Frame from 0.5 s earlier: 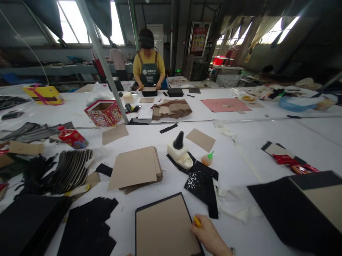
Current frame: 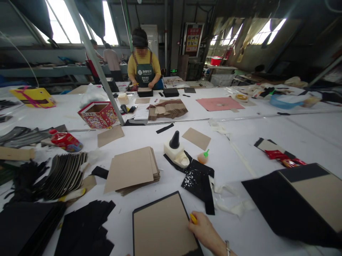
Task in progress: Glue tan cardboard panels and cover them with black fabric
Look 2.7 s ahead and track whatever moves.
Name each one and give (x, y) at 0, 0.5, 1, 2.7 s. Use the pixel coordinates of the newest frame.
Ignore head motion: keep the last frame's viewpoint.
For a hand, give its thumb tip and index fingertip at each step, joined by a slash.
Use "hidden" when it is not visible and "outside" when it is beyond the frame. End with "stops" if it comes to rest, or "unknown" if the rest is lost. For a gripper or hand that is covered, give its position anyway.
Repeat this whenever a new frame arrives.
yellow-handled glue brush: (193, 218) (194, 219) (193, 219) (198, 208)
right hand: (194, 226)/(193, 226) (191, 225)/(193, 226) (191, 223)/(191, 225) (192, 204)/(194, 205)

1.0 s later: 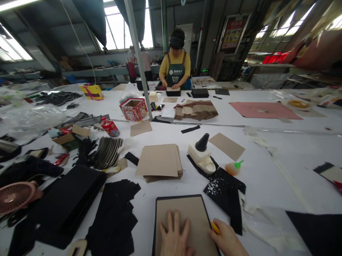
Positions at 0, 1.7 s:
yellow-handled glue brush: (215, 228) (228, 217)
left hand: (189, 250)/(188, 219) (189, 239)/(187, 223)
right hand: (212, 231)/(213, 233) (222, 210)/(222, 213)

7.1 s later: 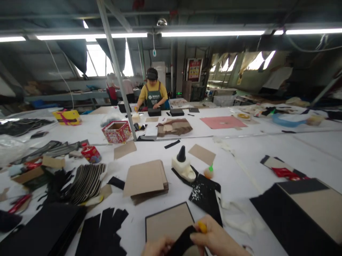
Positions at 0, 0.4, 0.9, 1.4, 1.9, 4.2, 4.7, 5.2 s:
yellow-handled glue brush: (202, 228) (205, 223) (196, 209) (193, 208) (192, 209) hidden hidden (207, 239)
black fabric strip: (182, 243) (174, 239) (169, 220) (169, 215) (169, 215) hidden (167, 218) (167, 218)
black fabric sheet: (45, 231) (45, 231) (45, 231) (45, 231) (45, 231) outside (74, 248) (159, 236)
right hand: (193, 238)/(203, 248) (195, 226)/(204, 238) (188, 211)/(194, 217) (186, 207)/(192, 214) (186, 208)/(191, 215) unknown

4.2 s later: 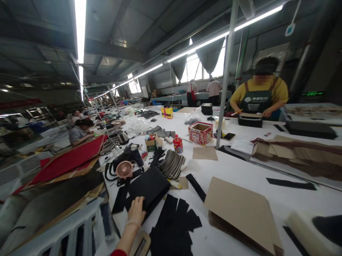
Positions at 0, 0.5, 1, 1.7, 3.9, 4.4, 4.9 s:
yellow-handled glue brush: hidden hidden hidden outside outside outside (330, 250)
black fabric sheet: (148, 188) (180, 224) outside outside outside stops

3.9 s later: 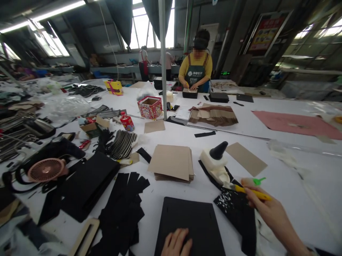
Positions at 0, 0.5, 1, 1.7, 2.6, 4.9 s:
tan cardboard panel: (170, 161) (170, 161) (170, 161) (170, 161) (170, 161) (189, 195)
yellow-handled glue brush: (246, 191) (216, 192) (208, 167) (193, 155) (162, 148) (247, 251)
right hand: (241, 191)/(240, 188) (225, 189)/(222, 189) (215, 166)/(216, 167) (199, 151)/(199, 153) (163, 141)/(165, 145) (226, 236)/(232, 252)

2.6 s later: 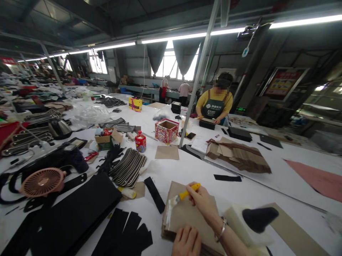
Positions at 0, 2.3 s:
tan cardboard panel: (191, 213) outside
left hand: (196, 241)/(200, 236) outside

